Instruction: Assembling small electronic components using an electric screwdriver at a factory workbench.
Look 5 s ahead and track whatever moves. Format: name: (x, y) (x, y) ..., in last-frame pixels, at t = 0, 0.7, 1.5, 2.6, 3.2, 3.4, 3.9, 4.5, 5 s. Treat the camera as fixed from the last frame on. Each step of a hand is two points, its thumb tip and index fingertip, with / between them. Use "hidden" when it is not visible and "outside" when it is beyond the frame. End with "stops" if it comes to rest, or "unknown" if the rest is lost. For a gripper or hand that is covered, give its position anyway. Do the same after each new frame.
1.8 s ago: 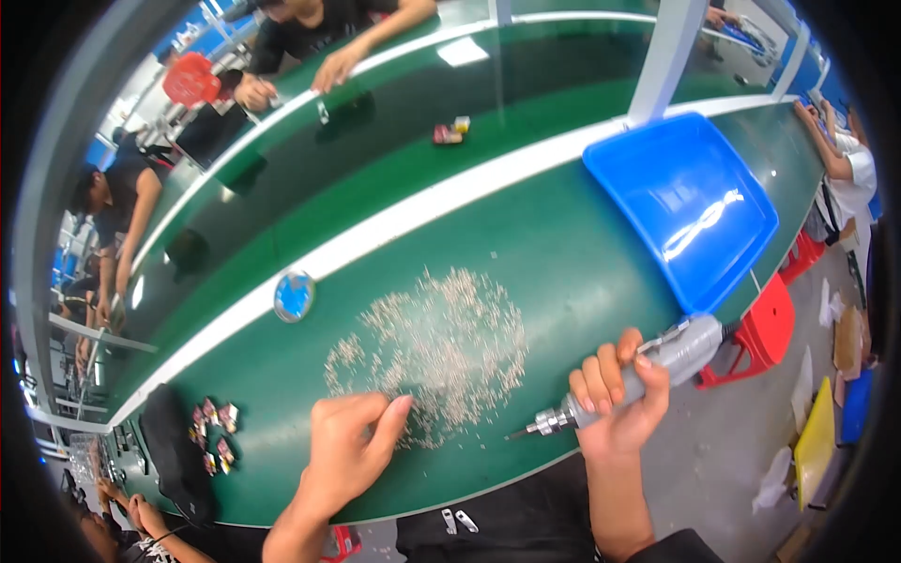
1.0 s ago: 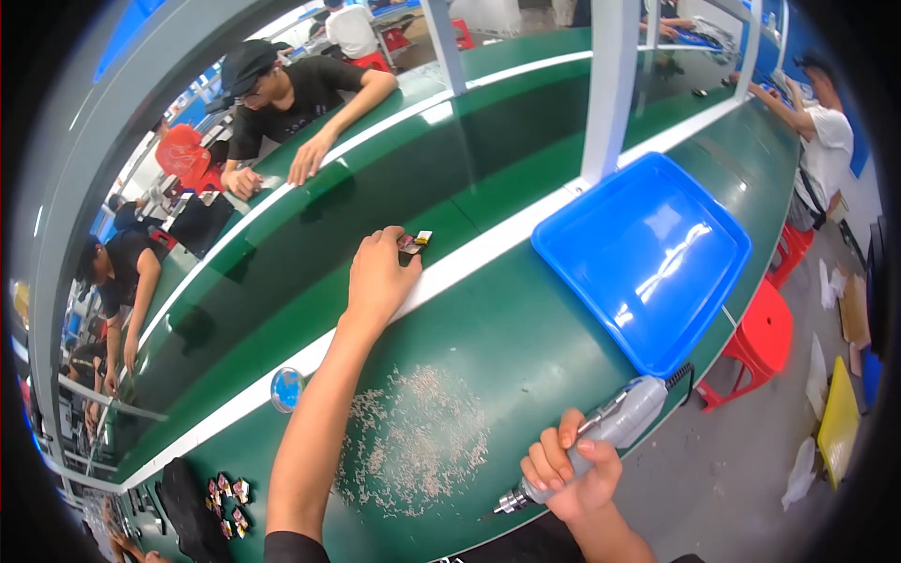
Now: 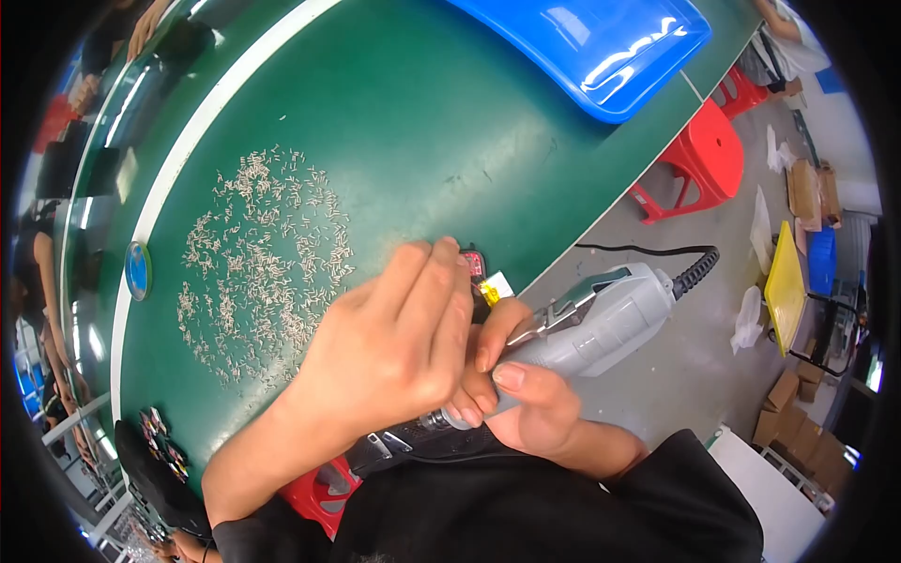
grey electric screwdriver: (560, 342) (674, 286) (590, 248) (539, 228) (563, 238) (545, 249) (409, 422) (387, 423) (446, 341)
small black module with red circuit board and battery: (479, 277) (478, 298) (472, 304) (140, 421) hidden hidden hidden hidden hidden
left hand: (437, 311)/(455, 262) (435, 334)/(453, 287) (444, 326)/(456, 288) (202, 440)/(164, 419) (201, 368)/(193, 369) (225, 410)/(224, 407) (297, 448)/(313, 442) (339, 425)/(337, 431) (387, 451)/(355, 436)
right hand: (505, 369)/(494, 359) (774, 265)/(732, 258) (659, 205)/(610, 222) (567, 192)/(553, 190) (588, 198)/(568, 196) (573, 201)/(548, 204) (471, 459)/(431, 385) (439, 455)/(369, 409) (531, 257)/(457, 273)

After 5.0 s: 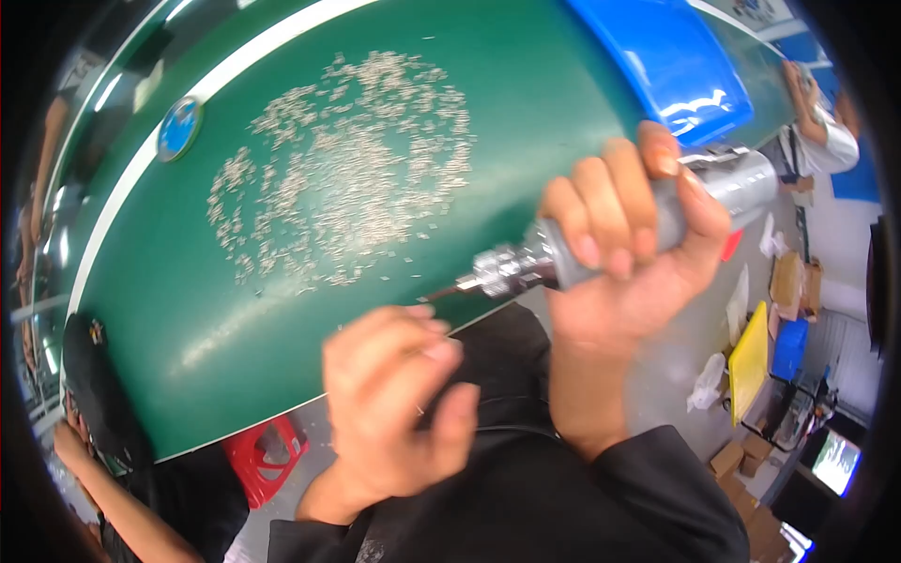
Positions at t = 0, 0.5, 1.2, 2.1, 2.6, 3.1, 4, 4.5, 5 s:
grey electric screwdriver: (626, 228) (729, 142) (714, 164) (665, 183) (670, 208) (652, 277) (741, 239) (723, 199) (711, 191)
small black module with red circuit board and battery: hidden hidden outside outside (595, 52) (609, 204) (585, 236) (573, 242) (573, 245)
left hand: (470, 374)/(462, 338) (548, 435)/(571, 421) (538, 439)/(559, 411) outside (496, 93)/(560, 45) (528, 234)/(573, 195) (511, 266)/(557, 222) (506, 269)/(548, 229) (511, 273)/(554, 230)
right hand: (706, 176)/(678, 166) (783, 130)/(773, 119) (750, 149)/(742, 140) (673, 178)/(657, 175) (681, 201)/(668, 196) (646, 266)/(629, 262) (778, 234)/(754, 219) (762, 181)/(733, 161) (736, 166)/(706, 177)

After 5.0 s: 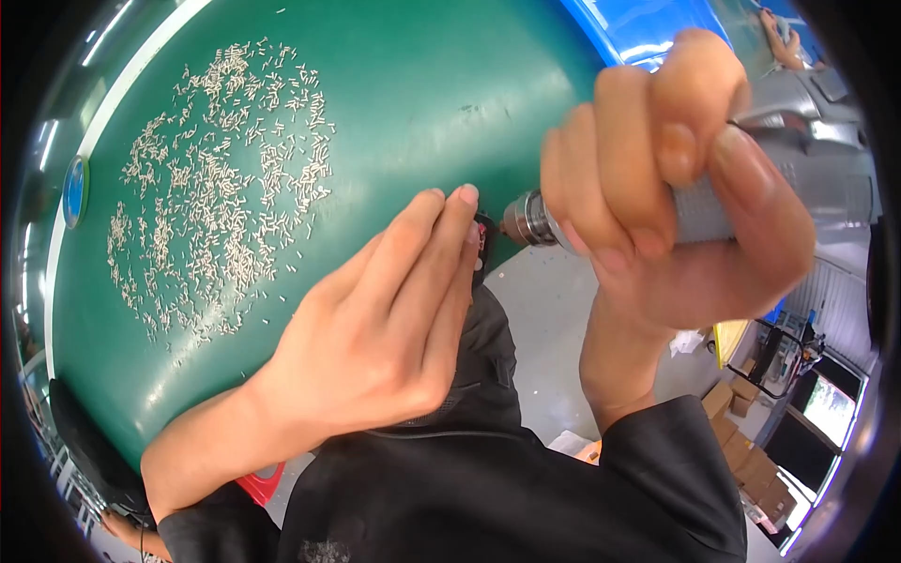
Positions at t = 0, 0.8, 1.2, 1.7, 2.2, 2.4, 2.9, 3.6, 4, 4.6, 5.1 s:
grey electric screwdriver: (697, 197) (621, 127) (587, 109) (598, 133) (570, 104) (597, 178) (495, 360) (515, 394) (612, 222) (605, 144) (617, 168)
small black module with red circuit board and battery: (481, 251) (173, 341) (83, 412) stops
left hand: (414, 283)/(457, 228) (164, 378)/(130, 344) (108, 318)/(91, 300) (114, 287)/(113, 270) (110, 365)/(116, 367) (232, 400)/(232, 396) (269, 439)/(299, 420) (322, 388)/(318, 396) (288, 361)/(217, 319) outside outside
right hand: (750, 149)/(689, 170) (691, 77)/(657, 64) (636, 55)/(617, 54) (662, 81)/(641, 74) (618, 42)/(591, 37) (691, 114)/(662, 96) (724, 308)/(692, 253) (724, 365)/(683, 341) (664, 164)/(633, 158) (599, 134)/(575, 124) (579, 139)/(557, 137)

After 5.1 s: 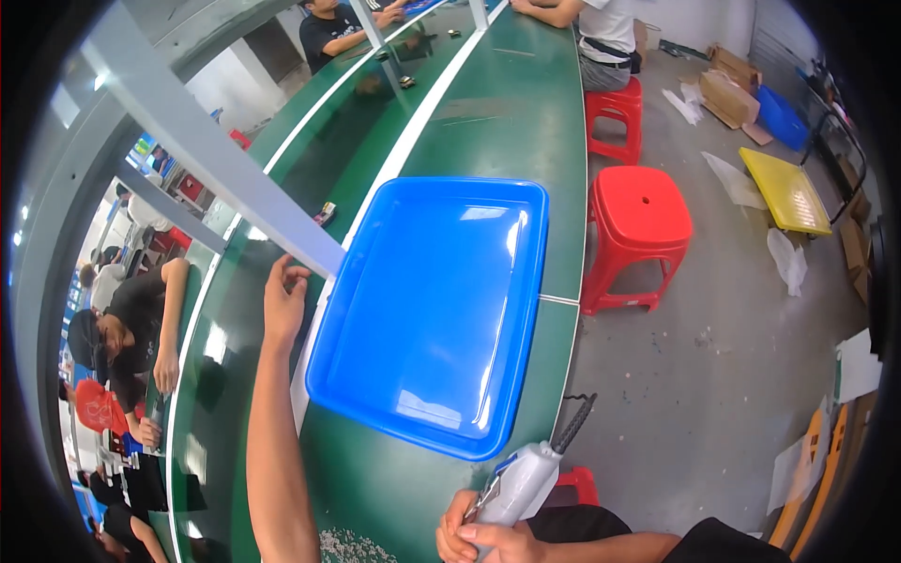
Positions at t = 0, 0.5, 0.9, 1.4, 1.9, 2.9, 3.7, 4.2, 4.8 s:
grey electric screwdriver: (510, 500) (514, 494) (499, 493) (486, 519) (484, 518) (509, 540) (530, 562) stops
small black module with red circuit board and battery: (325, 214) (325, 214) (325, 214) (329, 233) (302, 300) (390, 526) (455, 558) (477, 561) outside
left hand: (305, 284)/(302, 258) (347, 237)/(331, 221) (346, 233)/(316, 209) (332, 245)/(321, 225) (305, 312)/(309, 292) (397, 528)/(407, 510) (449, 556)/(449, 540) outside/(466, 557) outside/(470, 559)
right hand: (464, 527)/(459, 529) (477, 528)/(469, 530) (478, 530)/(474, 531) (472, 522)/(469, 522) (477, 510)/(466, 514) (502, 523)/(491, 532) (519, 553)/(508, 559) (520, 562)/(507, 562) (554, 554)/(525, 552)

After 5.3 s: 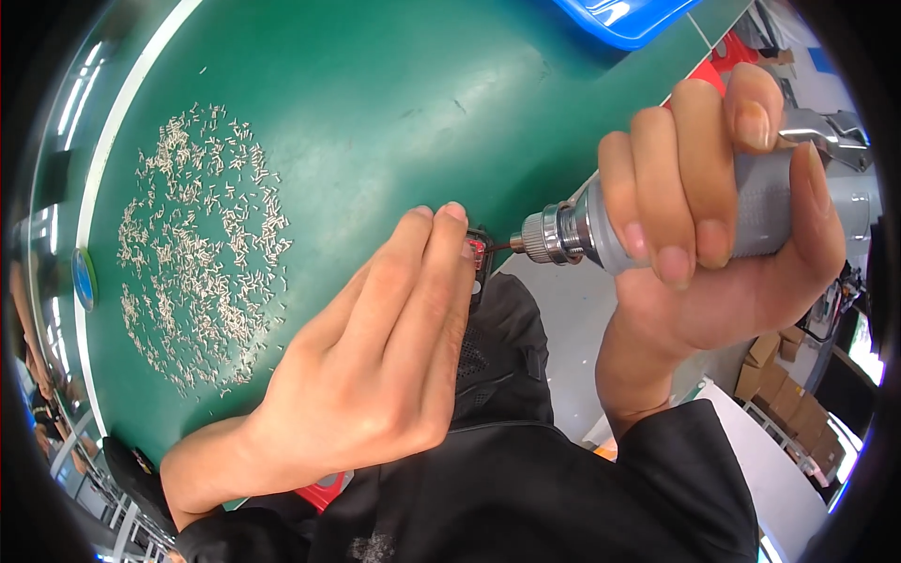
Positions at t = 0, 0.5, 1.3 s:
grey electric screwdriver: (697, 211) (698, 243) (611, 169)
small black module with red circuit board and battery: (477, 263) (485, 255) (163, 437)
left hand: (407, 298)/(439, 249) (420, 297)/(451, 248) (181, 438)/(142, 421)
right hand: (803, 169)/(757, 139) (815, 232)/(749, 235) (679, 100)/(652, 93)

